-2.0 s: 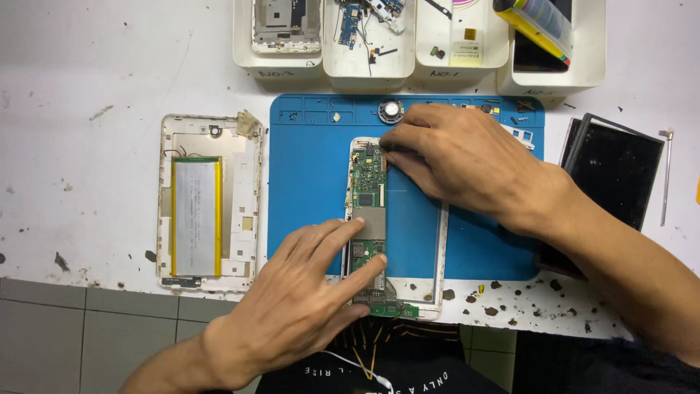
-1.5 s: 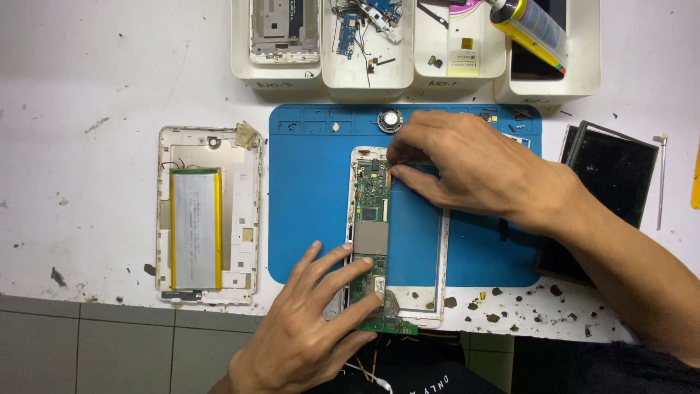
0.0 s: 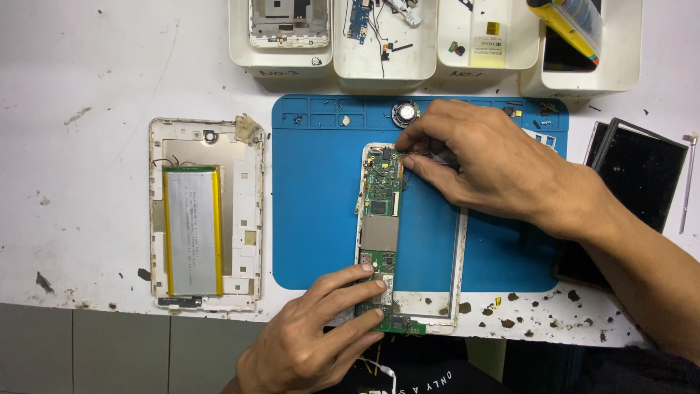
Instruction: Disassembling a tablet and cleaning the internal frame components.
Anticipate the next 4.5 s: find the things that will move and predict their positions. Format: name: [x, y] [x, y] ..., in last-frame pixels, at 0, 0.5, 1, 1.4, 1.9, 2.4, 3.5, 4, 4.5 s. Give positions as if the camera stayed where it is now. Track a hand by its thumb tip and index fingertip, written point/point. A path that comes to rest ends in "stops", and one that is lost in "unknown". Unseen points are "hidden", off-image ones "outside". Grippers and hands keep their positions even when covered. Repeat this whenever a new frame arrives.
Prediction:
green circuit board: [381, 233] [381, 234] [379, 234] [380, 233] [377, 230] [379, 233] [375, 239] [370, 235] [364, 241]
left hand: [384, 338]/[381, 313] [384, 337]/[382, 312] [384, 335]/[379, 312] [385, 334]/[381, 310] [373, 327]/[366, 306] [377, 330]/[371, 304] [368, 334]/[375, 300] [354, 343]/[368, 303] [357, 356]/[367, 316]
right hand: [407, 163]/[403, 148] [409, 165]/[403, 148] [406, 165]/[399, 146] [406, 161]/[401, 145] [407, 158]/[398, 142] [422, 173]/[410, 119] [407, 327]/[391, 300] [403, 322]/[384, 304] [397, 334]/[398, 324]

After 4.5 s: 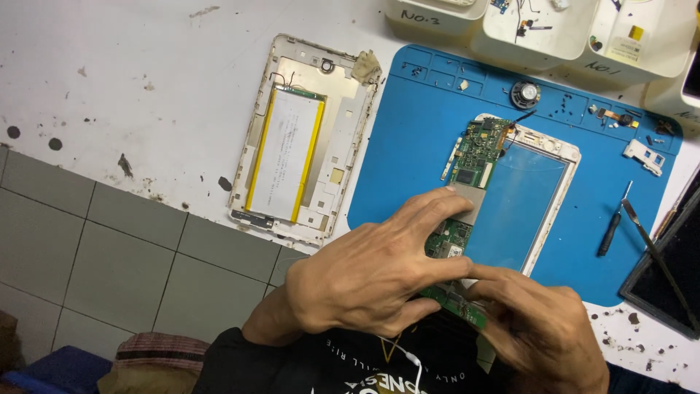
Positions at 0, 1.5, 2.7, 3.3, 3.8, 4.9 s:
green circuit board: [464, 207] [463, 201] [458, 210] [460, 213] [460, 210] [441, 185]
silver battery with yellow edges: [285, 155] [285, 155] [285, 155] [287, 152] [293, 148] [202, 102]
left hand: [436, 312]/[467, 274] [428, 276]/[432, 247] [309, 185]/[269, 133] [313, 185]/[263, 130] [312, 179]/[259, 122] [198, 114]/[173, 92]
right hand: [466, 307]/[471, 297] [497, 306]/[502, 274] [457, 316]/[474, 283] [460, 318]/[474, 293] [462, 316]/[474, 294] [422, 311]/[443, 280]

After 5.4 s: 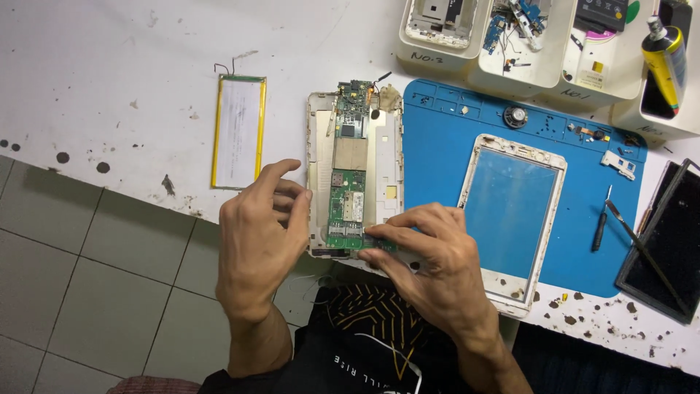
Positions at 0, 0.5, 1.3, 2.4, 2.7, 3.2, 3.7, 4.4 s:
green circuit board: [351, 160] [335, 171] [327, 174] [331, 171] [335, 171] [338, 169] [335, 165] [328, 162]
left hand: [306, 195]/[301, 164] [302, 193]/[297, 168] [303, 190]/[297, 167] [343, 213]/[312, 166] [342, 212]/[317, 167] [342, 212]/[320, 168] [341, 203]/[308, 163] [337, 200]/[310, 164]
right hand: [361, 258]/[368, 232] [352, 268]/[356, 239] [348, 267]/[346, 241] [394, 260]/[397, 235] [390, 266]/[400, 241] [388, 262]/[397, 246] [433, 281]/[446, 252] [640, 283]/outside

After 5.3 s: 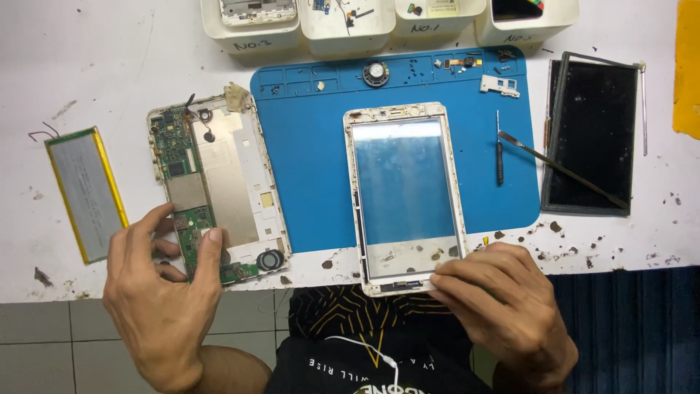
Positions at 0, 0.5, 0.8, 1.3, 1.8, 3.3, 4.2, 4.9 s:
green circuit board: [188, 194] [185, 193] [185, 194] [186, 192] [185, 196] [305, 178] [366, 184] [356, 174]
white tablet front frame with glass: [406, 197] [566, 157] [552, 161] [389, 190] [389, 185] [388, 177] stops
left hand: [215, 233]/[173, 207] [212, 231]/[166, 205] [212, 232]/[166, 208] [215, 233]/[178, 206] [226, 296]/[223, 246] [292, 250]/[304, 247] [359, 278]/[357, 246] [353, 274]/[347, 253]
right hand: [426, 292]/[434, 279] [570, 257]/[641, 236] [554, 256]/[587, 234] [396, 281]/[394, 272] [395, 281]/[394, 270] [425, 288]/[404, 237] [376, 198]/[375, 190] [364, 189]/[372, 184]

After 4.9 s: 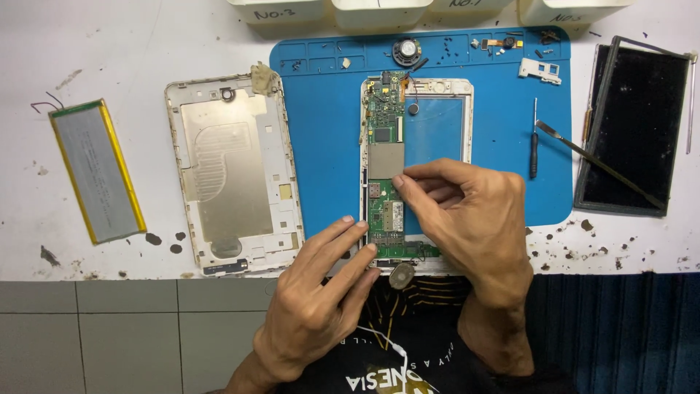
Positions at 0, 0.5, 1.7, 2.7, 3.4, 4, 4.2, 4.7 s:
green circuit board: [386, 163] [389, 161] [388, 162] [389, 163] [390, 169] [477, 175] [621, 174] [602, 136]
white tablet front frame with glass: [417, 162] [417, 162] [417, 162] [417, 162] [423, 179] [489, 200] [605, 165] [571, 148]
left hand: [378, 269]/[374, 247] [388, 272]/[393, 232] [397, 270]/[385, 233] [375, 230]/[385, 211] [376, 288]/[367, 215] [385, 366]/[404, 323] [406, 321]/[415, 309] [406, 292]/[412, 277]
right hand: [394, 180]/[402, 175] [442, 275]/[445, 233] [432, 256]/[438, 245] [419, 285]/[432, 240] [383, 281]/[392, 241] [507, 263]/[519, 252] [672, 252]/[650, 224] [673, 214]/[659, 180]

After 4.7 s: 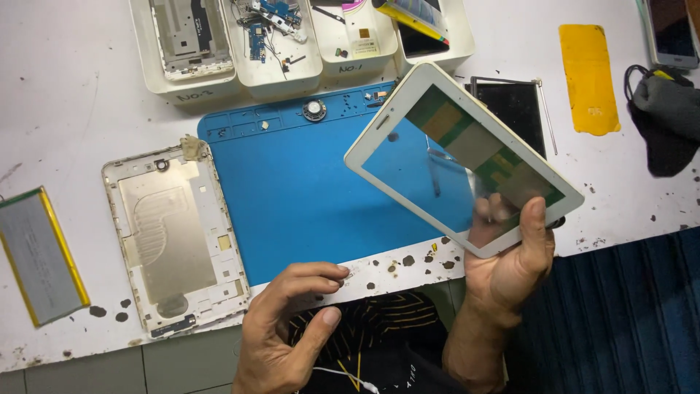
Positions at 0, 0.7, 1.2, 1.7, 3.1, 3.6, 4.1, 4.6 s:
green circuit board: [477, 150] [316, 235] [306, 223] [301, 218] stops
white tablet front frame with glass: [460, 162] [339, 237] [331, 227] stops
black LCD panel with metal back: [514, 112] [514, 112] [514, 112] [514, 112] [559, 118] [591, 98] [602, 98] [507, 111]
left hand: [332, 305]/[336, 290] [324, 270]/[300, 243] [307, 259]/[279, 216] [297, 254]/[272, 212] [333, 260]/[298, 215] [332, 258]/[294, 214] [332, 255]/[296, 212] [326, 248]/[298, 208]
right hand: [536, 201]/[528, 177] [368, 294]/[352, 281] [345, 302]/[337, 280] [379, 314]/[370, 277] [552, 116]/[569, 74] [626, 91]/[633, 69] [629, 86]/[631, 60] [487, 144]/[498, 124]

